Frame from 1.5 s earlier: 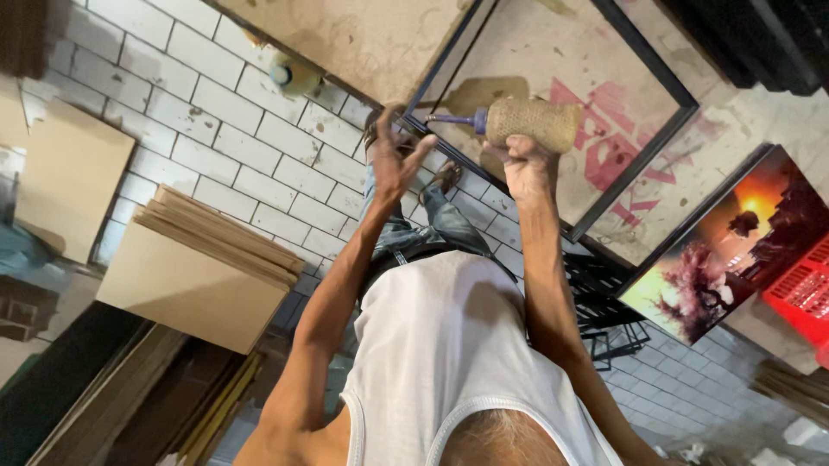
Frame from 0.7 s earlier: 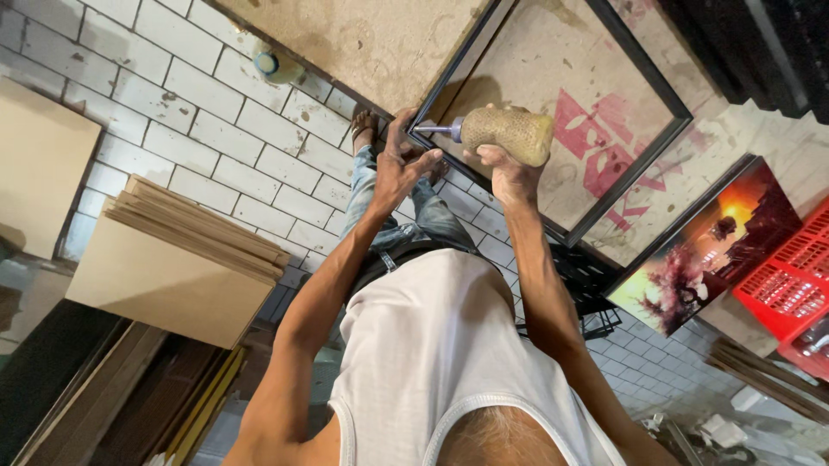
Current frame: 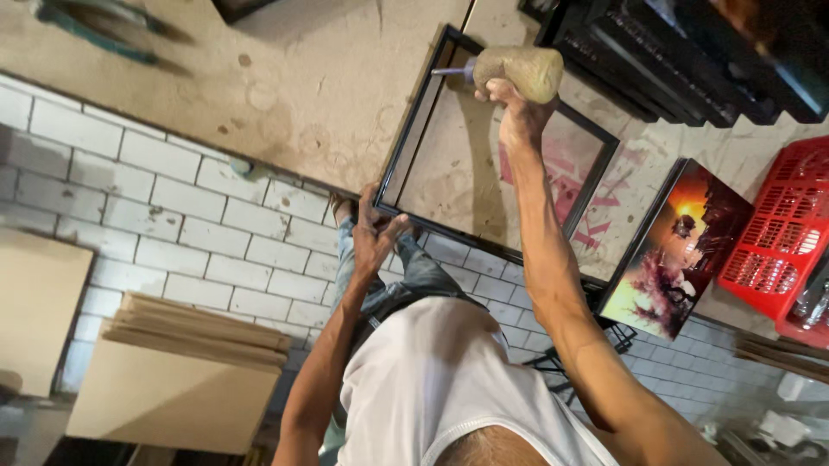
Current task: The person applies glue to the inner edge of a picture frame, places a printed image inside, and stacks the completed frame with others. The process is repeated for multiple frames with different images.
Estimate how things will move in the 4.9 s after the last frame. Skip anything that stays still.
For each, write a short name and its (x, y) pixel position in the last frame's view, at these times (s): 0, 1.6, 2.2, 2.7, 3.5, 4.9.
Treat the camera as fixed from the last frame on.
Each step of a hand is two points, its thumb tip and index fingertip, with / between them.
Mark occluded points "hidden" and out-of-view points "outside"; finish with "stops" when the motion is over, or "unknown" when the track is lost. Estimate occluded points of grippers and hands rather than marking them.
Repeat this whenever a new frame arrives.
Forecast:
glue bottle with purple nozzle: (512, 73) (567, 201) (536, 291) (566, 216) (540, 220) (630, 214)
black picture frame: (495, 162) (489, 164) (500, 160) (490, 177) (496, 194) (498, 163)
left hand: (404, 216)/(374, 182) (384, 215)/(349, 191) (389, 220)/(353, 196) (389, 219)/(353, 198) (398, 219)/(367, 201) (365, 197)/(343, 184)
right hand: (494, 82)/(502, 67) (540, 201)/(569, 173) (513, 287)/(525, 270) (539, 217)/(560, 191) (519, 236)/(526, 213) (648, 203)/(636, 195)

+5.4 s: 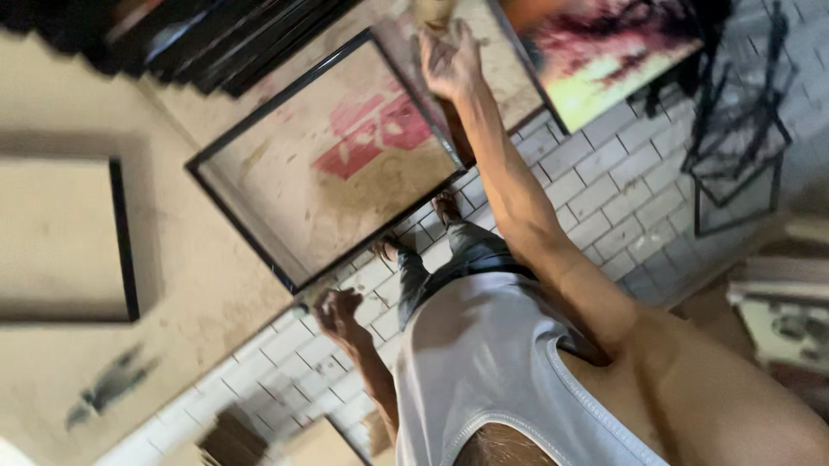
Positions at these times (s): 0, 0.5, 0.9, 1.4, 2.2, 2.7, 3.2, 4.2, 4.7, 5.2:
sunset pagoda print: (609, 45) (609, 45) outside outside outside outside outside (566, 42) (330, 214) (312, 169)
left hand: (334, 293)/(327, 285) (516, 165)/(517, 146) (537, 145)/(544, 120) (548, 146)/(559, 117) (558, 130)/(584, 110) (564, 127)/(586, 108) (568, 131)/(588, 111) (439, 133)/(426, 117) (286, 295)/(267, 284) (265, 249)/(249, 230)
right hand: outside/(425, 6) (691, 50)/(703, 25) (683, 62)/(687, 40) (693, 47)/(696, 43) (712, 32)/(717, 22) (715, 35)/(714, 25) (692, 32)/(694, 26) (681, 106)/(677, 58) (466, 168)/(461, 139) (443, 138)/(437, 115)

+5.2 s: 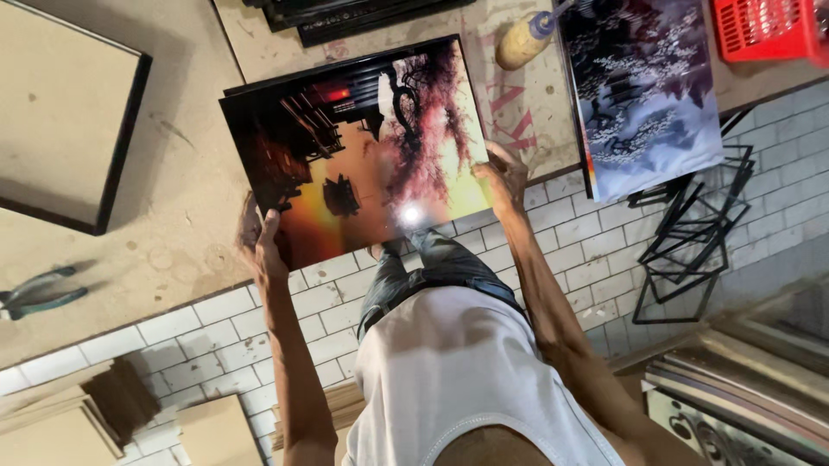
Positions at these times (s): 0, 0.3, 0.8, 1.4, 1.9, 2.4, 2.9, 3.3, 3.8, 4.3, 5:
black picture frame: (355, 145) (355, 145) (355, 145) (355, 145) (370, 144) (371, 140) (373, 138) (370, 145) (374, 147) (372, 145) (381, 137)
sunset pagoda print: (359, 153) (361, 148) (362, 153) (365, 150) (373, 145) (375, 140) (377, 137) (371, 146) (375, 149) (375, 146) (382, 136)
left hand: (275, 214)/(263, 189) (278, 202)/(258, 182) (276, 204)/(260, 186) (284, 209)/(245, 190) (293, 250)/(281, 241) (309, 256)/(289, 238) (304, 252)/(289, 246) (274, 153)/(234, 121) (268, 121)/(238, 71) (423, 227)/(407, 152) (301, 192)/(285, 186)
right hand: (479, 168)/(480, 144) (477, 164)/(479, 141) (477, 169)/(482, 144) (487, 177)/(501, 151) (496, 193)/(500, 179) (503, 190)/(505, 176) (515, 183)/(516, 172) (469, 119)/(478, 76) (447, 114)/(441, 41) (378, 104)/(339, 22) (473, 156)/(492, 139)

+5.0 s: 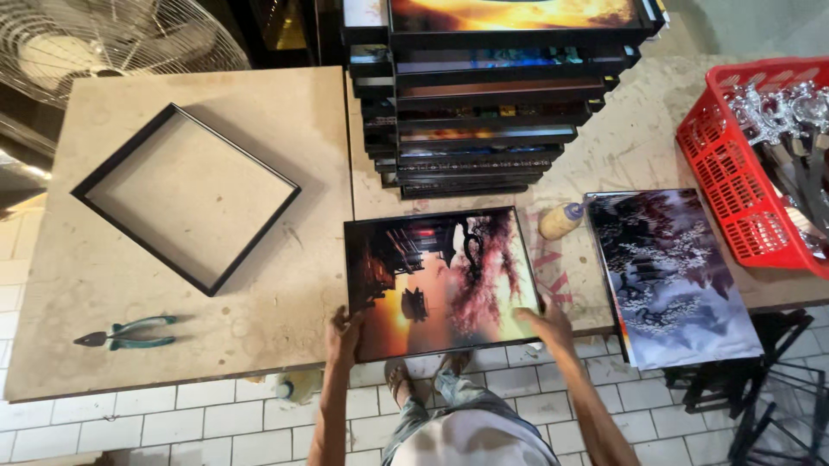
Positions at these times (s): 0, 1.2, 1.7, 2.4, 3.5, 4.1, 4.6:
glue bottle with purple nozzle: (561, 220) (561, 220) (561, 220) (561, 220) (563, 224) (612, 266) (431, 292)
black picture frame: (440, 282) outside (462, 18) hidden hidden hidden hidden
black picture frame: (187, 198) (187, 198) (187, 198) (195, 194) (356, 307) (420, 281) (401, 294)
sunset pagoda print: (440, 282) outside (452, 11) hidden hidden hidden hidden
left hand: (363, 314)/(351, 307) outside outside (233, 255)/(228, 240) (351, 398)/(365, 390) (400, 374)/(388, 360) (375, 361)/(341, 360)
right hand: (517, 314)/(534, 304) outside unknown

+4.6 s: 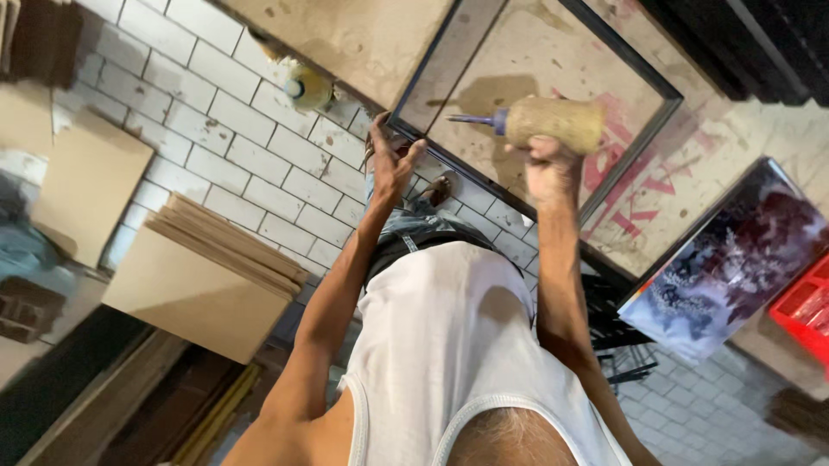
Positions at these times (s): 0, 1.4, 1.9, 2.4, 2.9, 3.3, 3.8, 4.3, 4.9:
glue bottle with purple nozzle: (547, 124) (513, 59) outside (592, 30) (697, 145) (678, 144) (563, 231) (562, 252) (430, 78)
black picture frame: (534, 104) (514, 86) (513, 84) (526, 89) (534, 108) (531, 109) (528, 114) (524, 120) (523, 132)
left hand: (424, 140)/(389, 110) (420, 148)/(399, 99) (420, 142)/(397, 91) (411, 142)/(387, 100) (402, 140)/(379, 100) (402, 145)/(378, 105) (404, 148)/(377, 110) (405, 151)/(375, 116) (359, 128)/(388, 116)
right hand: (540, 148)/(555, 101) (495, 74)/(522, 37) outside (559, 31)/outside (671, 133)/(708, 125) (652, 130)/(696, 113) (544, 233)/(574, 204) (543, 262)/(561, 234) (414, 104)/(422, 86)

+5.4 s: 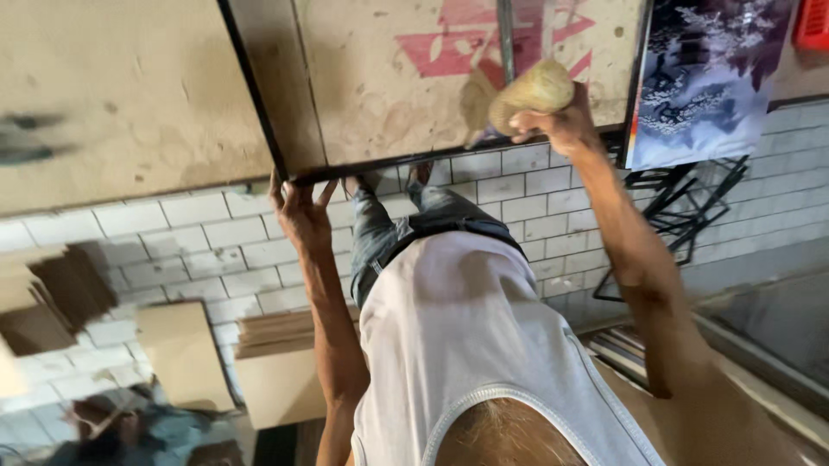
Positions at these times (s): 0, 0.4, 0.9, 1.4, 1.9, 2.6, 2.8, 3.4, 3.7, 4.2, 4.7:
glue bottle with purple nozzle: (531, 96) (584, 27) outside outside stops
black picture frame: (376, 71) (356, 58) (371, 62) (370, 55) stops
blue-purple blossom landscape print: (706, 71) (706, 71) (706, 71) (706, 71) (701, 63) (689, 119) (699, 157) (716, 126) (491, 115) (369, 48) (372, 50)
left hand: (289, 182)/(274, 163) (261, 180)/(247, 157) (327, 159)/(333, 159) (546, 171)/(557, 162) (579, 167)/(601, 148) (595, 192)/(614, 180) (600, 135)/(617, 100) (526, 157)/(524, 130) (342, 193)/(323, 178) (271, 119)/(239, 95) (277, 120)/(248, 100)
right hand: (517, 119)/(518, 97) (611, 3)/outside (609, 9)/outside (735, 162)/(741, 157) (721, 142)/(720, 142) (634, 204)/(636, 196) (655, 228)/(657, 219) (710, 213)/(735, 183) (593, 166)/(613, 118) (484, 69)/(500, 32) (483, 79)/(501, 42)

